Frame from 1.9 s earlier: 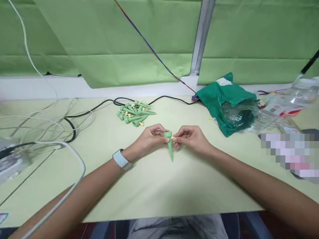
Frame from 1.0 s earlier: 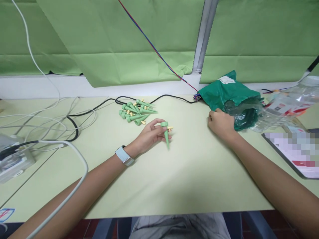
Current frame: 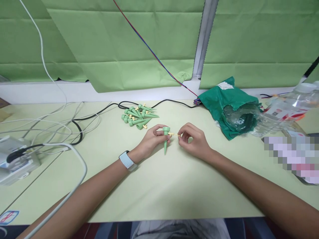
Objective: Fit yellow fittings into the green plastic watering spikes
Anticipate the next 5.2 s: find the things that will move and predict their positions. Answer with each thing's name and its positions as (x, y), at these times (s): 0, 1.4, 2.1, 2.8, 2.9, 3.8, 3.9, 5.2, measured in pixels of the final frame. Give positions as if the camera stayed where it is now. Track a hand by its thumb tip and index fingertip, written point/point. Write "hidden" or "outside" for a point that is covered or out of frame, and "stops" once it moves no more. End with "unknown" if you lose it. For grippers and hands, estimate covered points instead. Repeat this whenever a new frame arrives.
green plastic watering spike: (166, 138) (169, 141) (168, 142) (170, 141) stops
left hand: (172, 137)/(169, 130) (174, 141)/(173, 133) (173, 141)/(172, 131) (175, 139)/(174, 130) (176, 139)/(174, 130) (177, 142)/(176, 132) (178, 141)/(176, 131) (177, 140)/(174, 130)
right hand: (180, 137)/(179, 137) (177, 140)/(178, 143) (176, 141)/(177, 144) (175, 139)/(176, 143) (176, 138)/(176, 144) stops

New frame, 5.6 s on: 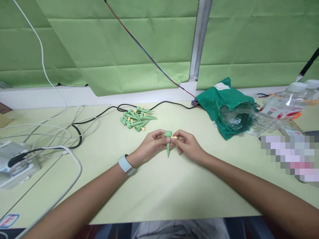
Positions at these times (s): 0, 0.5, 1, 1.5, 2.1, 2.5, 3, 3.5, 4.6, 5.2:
green plastic watering spike: (168, 142) (168, 144) (169, 144) (127, 116) (132, 118) (135, 120) (138, 121) stops
left hand: (171, 139)/(169, 137) (171, 140)/(170, 139) (173, 142)/(171, 139) (133, 112)/(127, 108) (135, 117)/(130, 116) (136, 118)/(133, 115) (168, 143)/(174, 136) (166, 141)/(171, 133) stops
right hand: (172, 139)/(174, 141) (172, 140)/(173, 144) (172, 140)/(174, 144) (173, 139)/(171, 138) (172, 141)/(170, 142) (173, 142)/(169, 142) (178, 138)/(176, 132) stops

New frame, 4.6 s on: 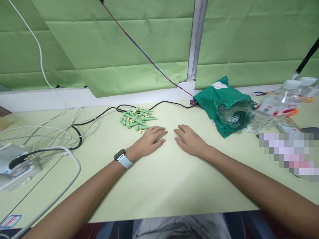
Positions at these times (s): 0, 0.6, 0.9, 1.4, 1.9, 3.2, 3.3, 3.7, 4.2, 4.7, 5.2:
green plastic watering spike: (143, 127) (143, 127) (147, 130) (146, 129) (157, 131) (159, 145) (159, 145) (161, 145) (164, 144) (161, 149) (161, 144)
small yellow pin fitting: hidden hidden hidden hidden hidden (171, 143) (171, 144) (172, 145) (173, 148) (174, 151) (171, 145)
yellow valve fitting: (141, 131) (141, 131) (144, 131) (151, 132) (158, 134) (167, 144) (167, 145) (168, 146) hidden hidden hidden
left hand: (165, 140)/(170, 133) (165, 140)/(170, 133) (154, 131)/(153, 130) (140, 130)/(144, 129) (156, 132)/(158, 132) (171, 143)/(173, 139) (171, 144)/(174, 141) (172, 145)/(173, 144) (172, 146)/(175, 139) (174, 149)/(179, 146) (171, 144)/(172, 140)
right hand: (177, 138)/(175, 131) (177, 138)/(175, 131) (177, 138)/(174, 132) (177, 138)/(175, 132) (174, 140)/(171, 130) (169, 144)/(170, 150) (170, 146)/(170, 151) (172, 147)/(174, 151) (169, 145)/(173, 156) (172, 151)/(172, 160) (171, 145)/(173, 153)

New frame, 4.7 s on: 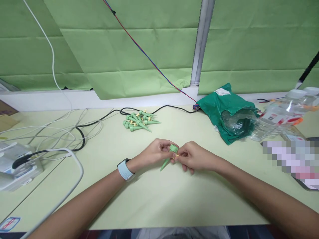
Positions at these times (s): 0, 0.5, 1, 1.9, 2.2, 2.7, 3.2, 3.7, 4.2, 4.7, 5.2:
green plastic watering spike: (169, 155) (167, 151) (166, 151) (166, 150) (168, 148) (167, 146) (166, 146) (166, 145) (166, 145) (166, 144) (163, 142)
small yellow pin fitting: (177, 156) (174, 150) (174, 149) (174, 148) (176, 145) (175, 144) (175, 144) (175, 143) (174, 143) (178, 142) (197, 132)
yellow valve fitting: hidden hidden hidden (170, 149) (172, 145) (172, 143) (172, 143) (172, 143) (171, 142) (172, 142) (169, 138)
left hand: (177, 154)/(182, 151) (174, 149)/(176, 145) (174, 148)/(176, 145) (175, 146)/(175, 145) (175, 145)/(178, 139) (175, 147)/(176, 140) (174, 146)/(175, 139) (173, 146)/(174, 140) (174, 146)/(174, 140) (173, 144)/(173, 138) (169, 140)/(170, 134)
right hand: (175, 157)/(175, 166) (175, 150)/(176, 159) (172, 151)/(173, 156) (174, 147)/(175, 155) (175, 147)/(177, 148) (176, 146)/(174, 146) (175, 144)/(177, 149) (174, 147)/(175, 143) (176, 142)/(174, 151) (176, 146)/(177, 144) (200, 133)/(198, 133)

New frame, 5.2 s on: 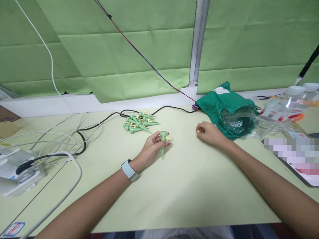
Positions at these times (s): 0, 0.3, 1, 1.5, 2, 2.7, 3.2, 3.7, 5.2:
green plastic watering spike: (163, 143) (163, 143) (169, 146) (172, 149) (173, 151) (172, 152) (170, 145) (172, 146) (175, 111)
small yellow pin fitting: (197, 131) (205, 132) stops
yellow valve fitting: (168, 139) (168, 139) (173, 143) (175, 143) (175, 145) (175, 148) (185, 134) (202, 117) (202, 117)
left hand: (169, 141)/(170, 134) (169, 141)/(169, 134) (175, 148)/(173, 142) (174, 147)/(172, 143) (173, 145)/(171, 144) (172, 147)/(169, 144) (169, 141)/(168, 141) (170, 142)/(171, 142) (174, 152)/(173, 155)
right hand: (200, 133)/(198, 133) (207, 133)/(208, 133) (172, 144)/(172, 146) (173, 145)/(175, 145) (174, 146)/(177, 145) (175, 145)/(179, 146) (186, 132)/(187, 131) (205, 118)/(203, 118) (151, 134)/(155, 133)

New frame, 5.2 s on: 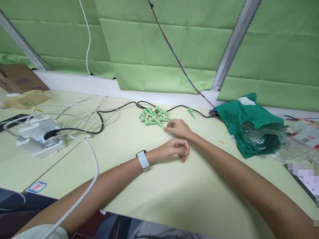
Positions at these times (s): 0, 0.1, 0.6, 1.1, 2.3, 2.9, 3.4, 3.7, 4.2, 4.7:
green plastic watering spike: (157, 121) (157, 121) (182, 131) (181, 140) (185, 148) (188, 147) stops
left hand: (191, 152)/(188, 154) (190, 153)/(189, 157) (188, 142)/(185, 144) (187, 136)/(182, 134) (191, 149)/(191, 142) (193, 150)/(193, 143) (193, 149)/(193, 142) stops
right hand: (165, 128)/(168, 128) (163, 129)/(165, 129) (190, 138)/(190, 140) (189, 151)/(191, 152) (190, 150)/(189, 157) (191, 151)/(191, 160) (192, 153)/(192, 158) (192, 149)/(189, 154) (193, 150)/(191, 152) (193, 150)/(192, 155)

